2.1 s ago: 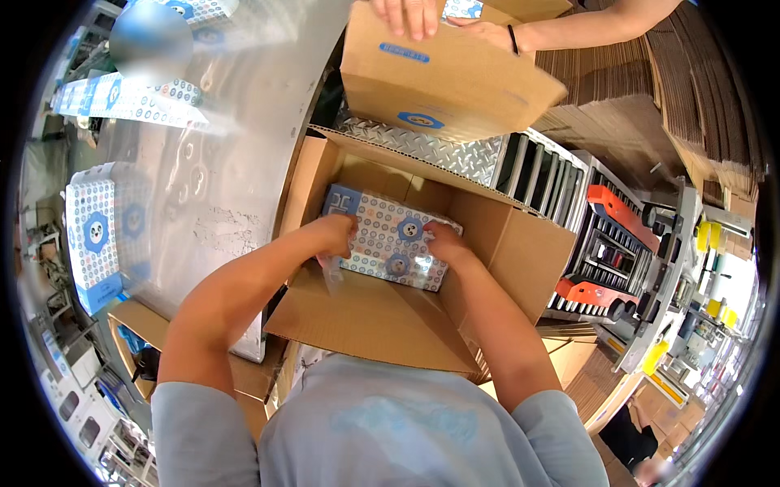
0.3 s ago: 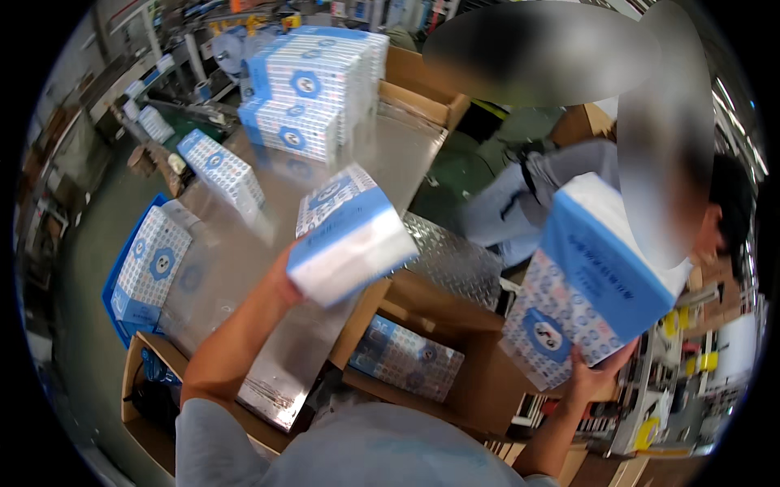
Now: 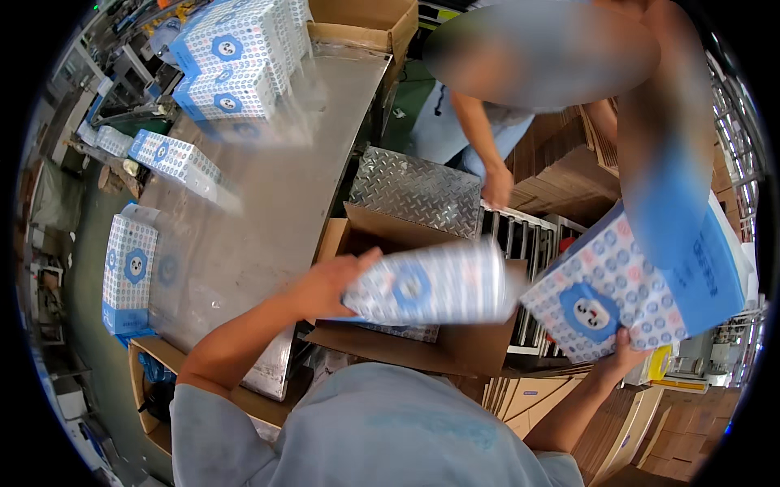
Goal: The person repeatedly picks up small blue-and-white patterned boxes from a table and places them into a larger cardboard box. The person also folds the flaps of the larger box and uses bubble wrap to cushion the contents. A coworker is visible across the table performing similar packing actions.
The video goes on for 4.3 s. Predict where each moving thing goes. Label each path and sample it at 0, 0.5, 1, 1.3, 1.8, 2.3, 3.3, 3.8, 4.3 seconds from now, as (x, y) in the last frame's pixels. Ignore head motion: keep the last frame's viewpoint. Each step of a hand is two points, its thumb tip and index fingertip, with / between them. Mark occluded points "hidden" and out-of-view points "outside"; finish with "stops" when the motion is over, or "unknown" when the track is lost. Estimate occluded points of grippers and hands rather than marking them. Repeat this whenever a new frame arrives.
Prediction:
blue-and-white patterned pack: (427, 285) (410, 339) (368, 310) stops
blue-and-white patterned pack: (634, 282) (406, 269) (382, 264) (376, 264) (376, 264) (376, 264) hidden hidden hidden
blue-and-white patterned pack: (178, 161) (178, 161) (209, 172) (267, 186) (274, 199) (493, 171) (552, 260) (450, 293) (409, 267)
blue-and-white patterned pack: (113, 141) (113, 141) (113, 141) (113, 141) (221, 147) (243, 201) (392, 294) (338, 290) (393, 302)
left hand: (357, 310)/(372, 255) (399, 314)/(402, 289) (184, 177)/(183, 144) (215, 163)/(215, 131) (192, 169)/(189, 127) (203, 200)/(201, 196) (357, 289)/(366, 262) (390, 310)/(398, 293) (364, 305)/(357, 266)
right hand: (617, 330)/(651, 315) (424, 278)/(401, 261) (390, 298)/(378, 291) (262, 200)/(245, 150) (269, 216)/(255, 166) (471, 250)/(506, 205) (599, 307)/(592, 270) (498, 312)/(514, 266) (429, 297)/(435, 268)

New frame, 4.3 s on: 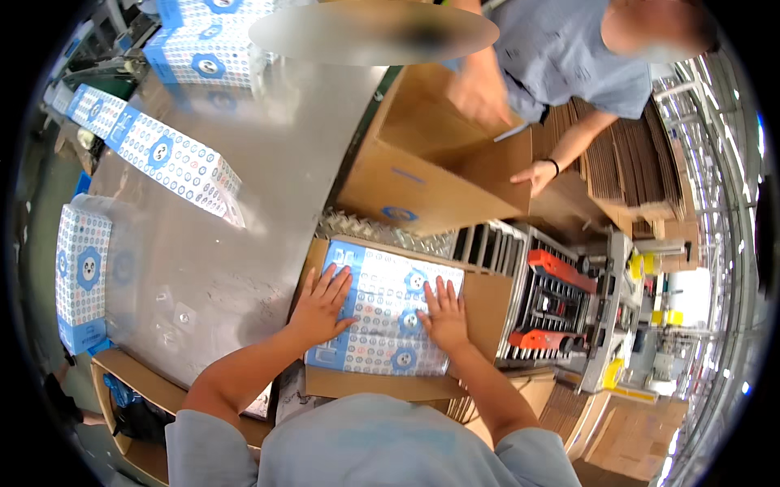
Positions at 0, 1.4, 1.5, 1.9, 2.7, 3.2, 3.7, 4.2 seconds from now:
brown cardboard carton: (396, 319) (564, 301) (564, 301) (550, 296) (579, 299) (585, 306) (585, 314) (585, 314)
brown cardboard carton: hidden hidden hidden hidden (542, 417) (542, 417) (523, 424) (520, 423)
left hand: (354, 319)/(348, 278) (499, 307)/(495, 263) (498, 304)/(490, 263) (469, 275)/(459, 269) (503, 267)/(496, 257) (534, 269)/(526, 267) (519, 294)/(517, 286) (412, 323)/(422, 314)
right hand: (417, 309)/(425, 280) (558, 256)/(559, 241) (559, 245)/(563, 232) (513, 307)/(522, 285) (534, 306)/(546, 290) (542, 319)/(557, 310) (482, 381)/(496, 392) (449, 397)/(467, 388)

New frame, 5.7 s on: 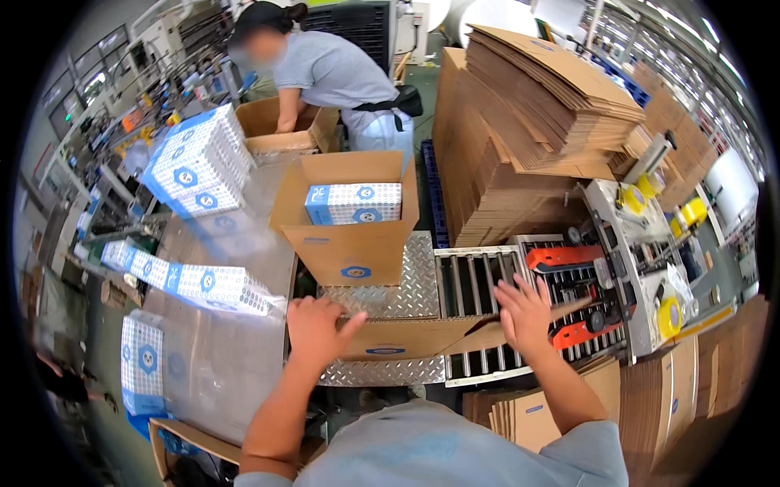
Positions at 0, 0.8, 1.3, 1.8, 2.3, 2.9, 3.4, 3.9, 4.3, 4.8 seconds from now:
brown cardboard carton: (420, 335) (453, 332) (451, 344) (394, 332) (455, 321) (446, 341) (369, 348) stops
blue-and-white patterned pack: (219, 287) (219, 287) (219, 287) (219, 287) (219, 287) (219, 287) (219, 287) (219, 240) (422, 195) (356, 332)
blue-and-white patterned pack: (149, 269) (149, 269) (149, 269) (149, 269) (149, 269) (149, 269) (159, 278) (174, 291) (249, 267) (393, 380)
left hand: (359, 320)/(341, 313) (405, 392)/(368, 339) (427, 426)/(412, 398) (336, 337)/(325, 300) (379, 324)/(361, 309) (385, 368)/(367, 354) (167, 290)/(165, 269) (194, 297)/(185, 265) (226, 261)/(247, 260) (381, 378)/(387, 363)
right hand: (500, 311)/(502, 290) (440, 373)/(448, 370) (458, 310)/(450, 289) (478, 313)/(477, 317) (468, 358)/(454, 346) (524, 333)/(525, 316) (312, 332)/(304, 311) (274, 267)/(260, 193) (457, 251)/(501, 193) (389, 352)/(362, 322)

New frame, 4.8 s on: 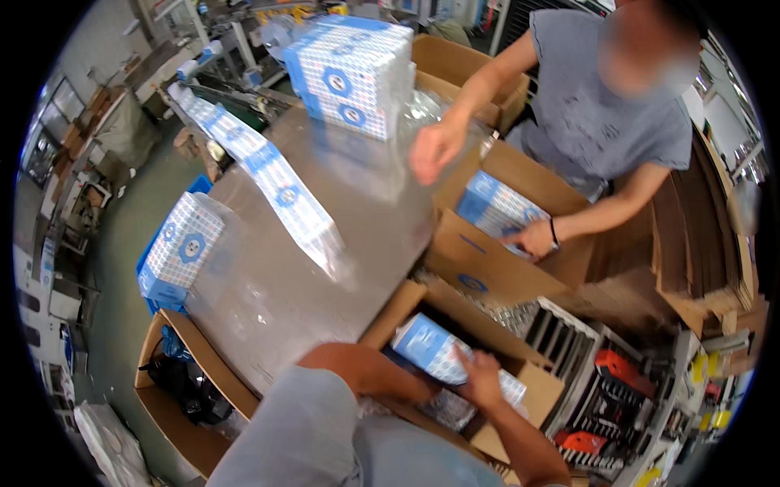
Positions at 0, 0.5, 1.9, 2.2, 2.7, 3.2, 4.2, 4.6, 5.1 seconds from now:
blue-and-white patterned pack: (453, 359) (408, 369) (438, 364) (438, 364) (425, 359) (425, 359) hidden hidden hidden
blue-and-white patterned pack: (441, 405) (414, 397) (418, 389) (418, 389) (406, 382) (406, 382) hidden hidden hidden
blue-and-white patterned pack: (234, 136) (234, 136) (234, 136) (234, 136) (234, 136) (300, 196) (587, 404) (453, 347) (455, 362)
blue-and-white patterned pack: hidden (229, 132) (229, 132) (229, 132) (229, 132) (318, 182) (439, 384) (431, 416) (428, 398)
left hand: (428, 393)/(442, 382) (221, 284)/(220, 284) (411, 370)/(413, 362) (408, 359)/(415, 350) (349, 321)/(370, 314) (302, 192)/(306, 154) (437, 408)/(467, 403) (444, 393)/(445, 386) (240, 180)/(252, 155)
right hand: (463, 386)/(462, 348) (404, 380)/(410, 376) (428, 394)/(442, 384) (440, 393)/(450, 382) (428, 368)/(431, 354) (377, 221)/(373, 161) (556, 443)/(596, 417) (446, 351)/(433, 328) (373, 277)/(389, 263)

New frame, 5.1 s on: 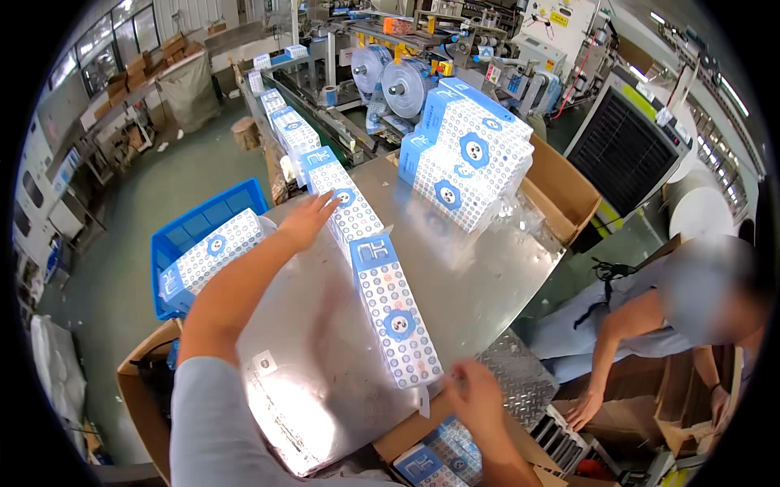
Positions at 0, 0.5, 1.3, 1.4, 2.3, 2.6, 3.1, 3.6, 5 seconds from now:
brown cardboard carton: (457, 450) (457, 450) (457, 450) (457, 450) (462, 477) (468, 470) outside outside outside
blue-and-white patterned pack: (396, 314) (396, 341) (613, 478) outside (485, 439) (485, 439) (485, 439) hidden hidden
blue-and-white patterned pack: (341, 201) (371, 247) (534, 417) (522, 448) (457, 464) (457, 464) (457, 464) hidden hidden
left hand: (314, 226)/(335, 204) (377, 263)/(376, 215) (449, 451)/(469, 418) (448, 455)/(482, 429) (439, 436)/(451, 409) (417, 465)/(441, 433) outside (551, 484)/(561, 460) outside
right hand: (441, 381)/(456, 369) (420, 376)/(416, 328) outside outside outside outside outside (599, 478)/(615, 467) outside

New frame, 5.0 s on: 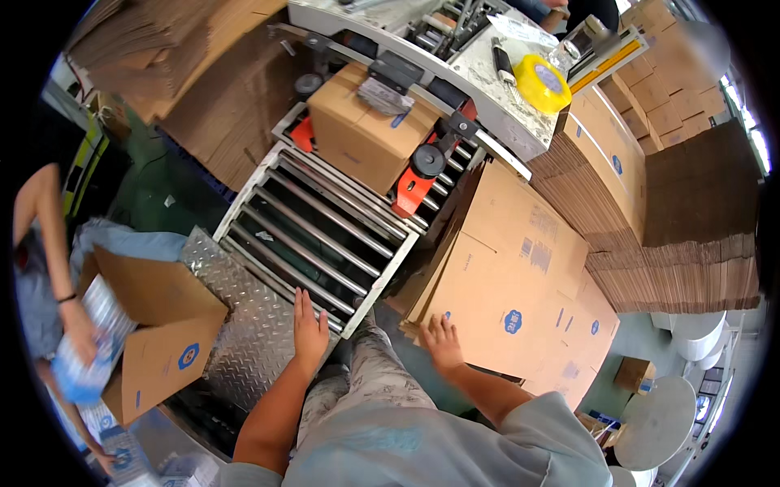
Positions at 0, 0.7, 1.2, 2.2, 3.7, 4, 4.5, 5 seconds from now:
brown cardboard carton: (512, 286) outside (198, 481) (243, 439) (297, 356) (268, 384) (304, 342) (225, 480)
left hand: (322, 313)/(305, 291) (224, 465)/(196, 451) (181, 459)/(189, 457) (275, 432)/(243, 421) (287, 396)/(281, 390) (277, 421)/(275, 418) outside/(150, 486) (181, 483)/(158, 478)

